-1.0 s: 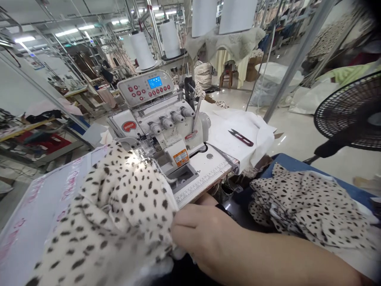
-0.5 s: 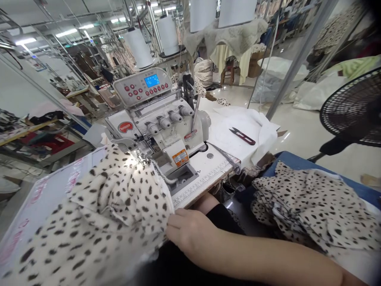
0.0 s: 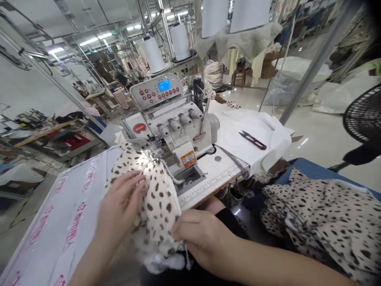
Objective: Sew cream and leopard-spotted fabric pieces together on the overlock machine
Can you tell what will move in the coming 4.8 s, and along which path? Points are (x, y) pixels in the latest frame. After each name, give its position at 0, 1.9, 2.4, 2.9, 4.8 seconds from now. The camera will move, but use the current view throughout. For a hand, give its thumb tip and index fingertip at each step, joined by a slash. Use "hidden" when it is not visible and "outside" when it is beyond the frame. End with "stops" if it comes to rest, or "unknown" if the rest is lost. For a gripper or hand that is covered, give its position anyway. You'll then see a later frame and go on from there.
leopard-spotted fabric piece: (146, 195) (129, 200) (130, 193) (144, 185) (134, 191)
cream fabric piece: (164, 261) (179, 236) (172, 228) (167, 238) (169, 241)
right hand: (189, 235)/(180, 249) (188, 223)/(178, 235) (184, 215)/(183, 225) (173, 221)/(176, 228) (171, 216)/(162, 225)

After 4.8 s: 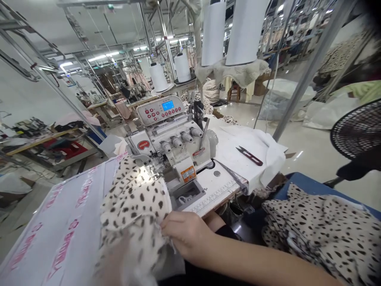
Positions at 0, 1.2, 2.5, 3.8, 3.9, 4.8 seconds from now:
leopard-spotted fabric piece: (136, 207) (145, 197) (143, 186) (143, 204) (144, 208) (137, 204)
cream fabric piece: (170, 262) (160, 263) (176, 251) (169, 243) (171, 243) (164, 231)
left hand: (138, 226)/(143, 215) (137, 208)/(139, 199) (157, 197)/(163, 186) (154, 195)/(151, 186) (153, 193)/(151, 184) (148, 178)/(149, 179)
right hand: (173, 234)/(163, 244) (173, 232)/(169, 240) (180, 224)/(169, 232) (176, 206)/(165, 211) (176, 207)/(164, 211) (168, 191)/(161, 194)

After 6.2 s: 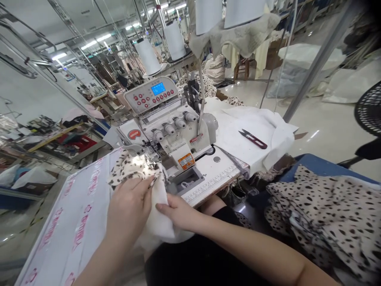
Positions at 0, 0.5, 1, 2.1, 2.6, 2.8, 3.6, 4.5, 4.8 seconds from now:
leopard-spotted fabric piece: (131, 168) (127, 176) (127, 179) (127, 178) (129, 178) (127, 174) (126, 176) (131, 173) (129, 173)
cream fabric piece: (160, 216) (166, 222) (172, 220) (159, 219) (163, 224) (164, 221) (155, 220) (155, 235) (160, 220)
left hand: (150, 188)/(153, 179) (154, 190)/(159, 180) (159, 191)/(155, 178) (146, 202)/(145, 189) (152, 205)/(160, 194) (154, 197)/(160, 188) (131, 207)/(138, 197) (143, 187)/(151, 178) (143, 195)/(149, 181)
right hand: (156, 207)/(154, 206) (159, 203)/(157, 205) (165, 191)/(166, 197) (156, 208)/(159, 207) (161, 210)/(163, 215) (162, 202)/(165, 211) (152, 213)/(150, 211) (143, 213)/(141, 217) (159, 211)/(159, 213)

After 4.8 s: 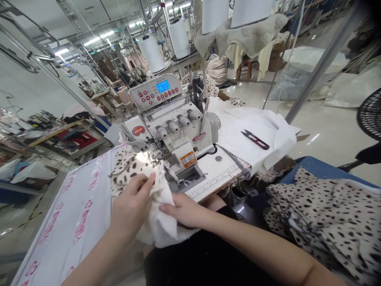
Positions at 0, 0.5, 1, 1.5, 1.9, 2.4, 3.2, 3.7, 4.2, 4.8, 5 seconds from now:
leopard-spotted fabric piece: (132, 169) (132, 170) (127, 169) (130, 171) (130, 170) (124, 176) (123, 177) (130, 181) (126, 198) (144, 216) (142, 220)
cream fabric piece: (162, 216) (170, 221) (164, 213) (166, 210) (172, 211) (174, 211) (176, 213) (170, 201) (157, 218) outside outside
left hand: (145, 191)/(151, 177) (152, 187)/(156, 177) (150, 177)/(156, 169) (142, 196)/(148, 196) (151, 189)/(156, 177) (155, 184)/(160, 172) (161, 174)/(161, 175) (130, 208)/(137, 205) (134, 264)/(147, 260) outside outside
right hand: (161, 207)/(160, 209) (167, 207)/(171, 215) (164, 197)/(170, 205) (164, 199)/(174, 208) (165, 200)/(173, 209) (164, 196)/(175, 203) (165, 190)/(174, 199) (167, 202)/(171, 204) (153, 223)/(149, 222) outside outside

